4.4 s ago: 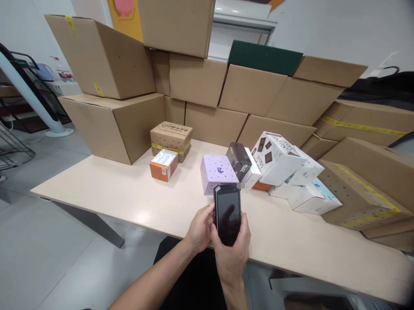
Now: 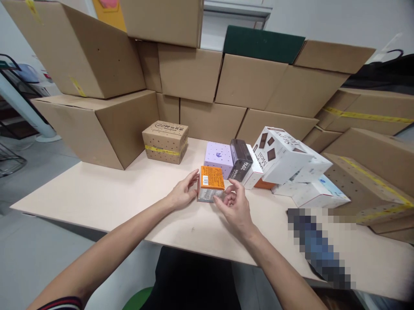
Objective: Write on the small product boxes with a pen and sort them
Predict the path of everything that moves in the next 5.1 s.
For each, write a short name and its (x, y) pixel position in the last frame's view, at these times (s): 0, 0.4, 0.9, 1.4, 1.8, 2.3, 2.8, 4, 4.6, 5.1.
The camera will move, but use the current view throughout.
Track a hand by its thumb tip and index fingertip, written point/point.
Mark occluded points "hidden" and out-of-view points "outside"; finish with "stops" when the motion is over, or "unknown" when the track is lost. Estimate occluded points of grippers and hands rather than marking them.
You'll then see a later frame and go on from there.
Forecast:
small orange product box: (211, 183) (209, 185) (213, 191) (213, 190) (212, 190) (212, 193) (212, 194) (216, 199) stops
black pen: (237, 223) (237, 223) (237, 223) (237, 223) (237, 223) (237, 223) (234, 214) (248, 180) (246, 178) (265, 181)
left hand: (198, 191)/(199, 170) (195, 192)/(200, 176) (202, 189)/(203, 181) (203, 188)/(201, 180) (201, 187)/(200, 178) (201, 188)/(205, 184) (204, 204)/(211, 191) (215, 214)/(221, 198) stops
right hand: (215, 197)/(227, 180) (217, 195)/(225, 176) (226, 185)/(223, 177) (227, 185)/(222, 181) (229, 186)/(227, 181) (230, 190)/(222, 191) (241, 203)/(234, 207) (232, 178)/(231, 182) (231, 177)/(231, 182) (246, 176)/(244, 181)

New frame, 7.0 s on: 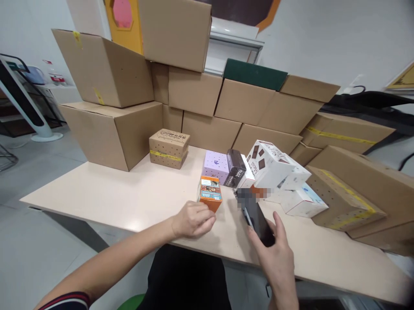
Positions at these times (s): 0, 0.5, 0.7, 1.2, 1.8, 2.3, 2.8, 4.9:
black handheld scanner phone: (257, 220) (222, 209) (222, 208) (222, 204) (229, 201) (287, 231) (289, 234) (291, 239)
small orange product box: (210, 194) (210, 194) (210, 194) (210, 194) (210, 194) (203, 192) (209, 188) (221, 155)
small brown cardboard box with yellow tape: (169, 148) (169, 148) (169, 148) (169, 148) (169, 148) (169, 148) (169, 148) (194, 187)
left hand: (214, 220)/(217, 221) (209, 193)/(222, 189) (211, 194)/(222, 189) (210, 191)/(223, 188) (213, 199)/(227, 201) (200, 204)/(200, 190) (213, 201)/(211, 185) (166, 180)/(174, 178)
right hand: (251, 226)/(274, 213) (216, 220)/(244, 199) (217, 218)/(244, 197) (218, 215)/(243, 194) (224, 211)/(250, 192) (276, 232)/(308, 229) (278, 233)/(304, 235) (224, 189)/(210, 195)

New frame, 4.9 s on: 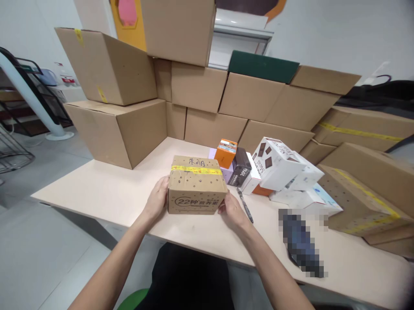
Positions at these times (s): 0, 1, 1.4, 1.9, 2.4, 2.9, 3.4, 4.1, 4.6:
black pen: (245, 205) (245, 205) (238, 197) (263, 179) (234, 161) (226, 160) (244, 166) (241, 205) (232, 208)
small brown cardboard box with yellow tape: (197, 185) (194, 186) (195, 183) (195, 183) (192, 183) (191, 183) (192, 183) (192, 184) (182, 186)
left hand: (168, 178)/(176, 176) (159, 194)/(158, 178) (203, 203)/(210, 192) (212, 193)/(212, 180) (212, 193)/(212, 181) (212, 193)/(210, 181) (212, 193)/(210, 181) (211, 196)/(211, 184) (230, 235)/(235, 233)
right hand: (227, 188)/(213, 194) (240, 190)/(243, 190) (238, 201)/(241, 205) (253, 172)/(249, 173) (217, 158)/(217, 164) (212, 160)/(213, 166) (229, 158)/(228, 164) (246, 208)/(250, 208) (283, 234)/(310, 238)

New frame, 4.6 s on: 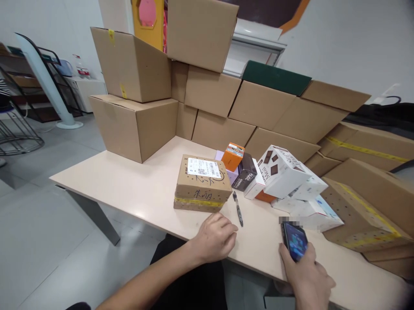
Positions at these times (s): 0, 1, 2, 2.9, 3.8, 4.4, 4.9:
black handheld scanner phone: (296, 245) (216, 195) (223, 197) (225, 195) (297, 240) (304, 248) (298, 240)
small brown cardboard box with yellow tape: (202, 183) (202, 183) (202, 183) (202, 183) (201, 183) (197, 175) (175, 157)
left hand: (233, 234)/(237, 233) (207, 183)/(224, 183) (210, 181)/(230, 180) (211, 181)/(229, 180) (200, 207)/(204, 197) (185, 182)/(190, 165) (165, 161)/(168, 147)
right hand: (283, 239)/(309, 246) (208, 208)/(240, 188) (211, 212)/(243, 194) (211, 209)/(243, 192) (281, 239)/(318, 238) (293, 246)/(314, 249) (283, 232)/(303, 225)

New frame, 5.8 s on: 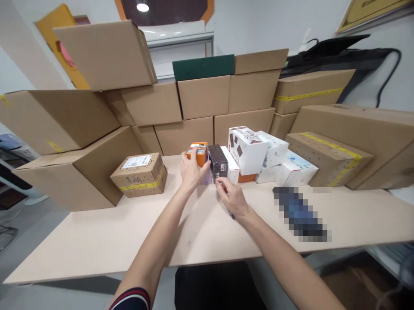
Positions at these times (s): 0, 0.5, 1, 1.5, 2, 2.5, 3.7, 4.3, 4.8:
small orange product box: (198, 153) (194, 197) (197, 197) (198, 202) (194, 198) (193, 196) (191, 193) (203, 199) (201, 199)
black pen: (232, 214) (232, 214) (232, 214) (232, 214) (232, 214) hidden (240, 178) (233, 185) (223, 190)
left hand: (207, 162)/(196, 147) (188, 188)/(182, 173) (187, 188)/(188, 185) (190, 210)/(194, 182) (189, 192)/(192, 185) (187, 194)/(192, 181) (193, 205)/(182, 177) (209, 213)/(190, 180) (210, 215)/(192, 181)
right hand: (218, 184)/(215, 182) (220, 179)/(217, 181) (204, 193)/(202, 187) (205, 191)/(206, 197) (207, 191)/(206, 182) (203, 201)/(203, 183) (237, 171)/(234, 170) (224, 180)/(222, 182) (205, 192)/(206, 198)

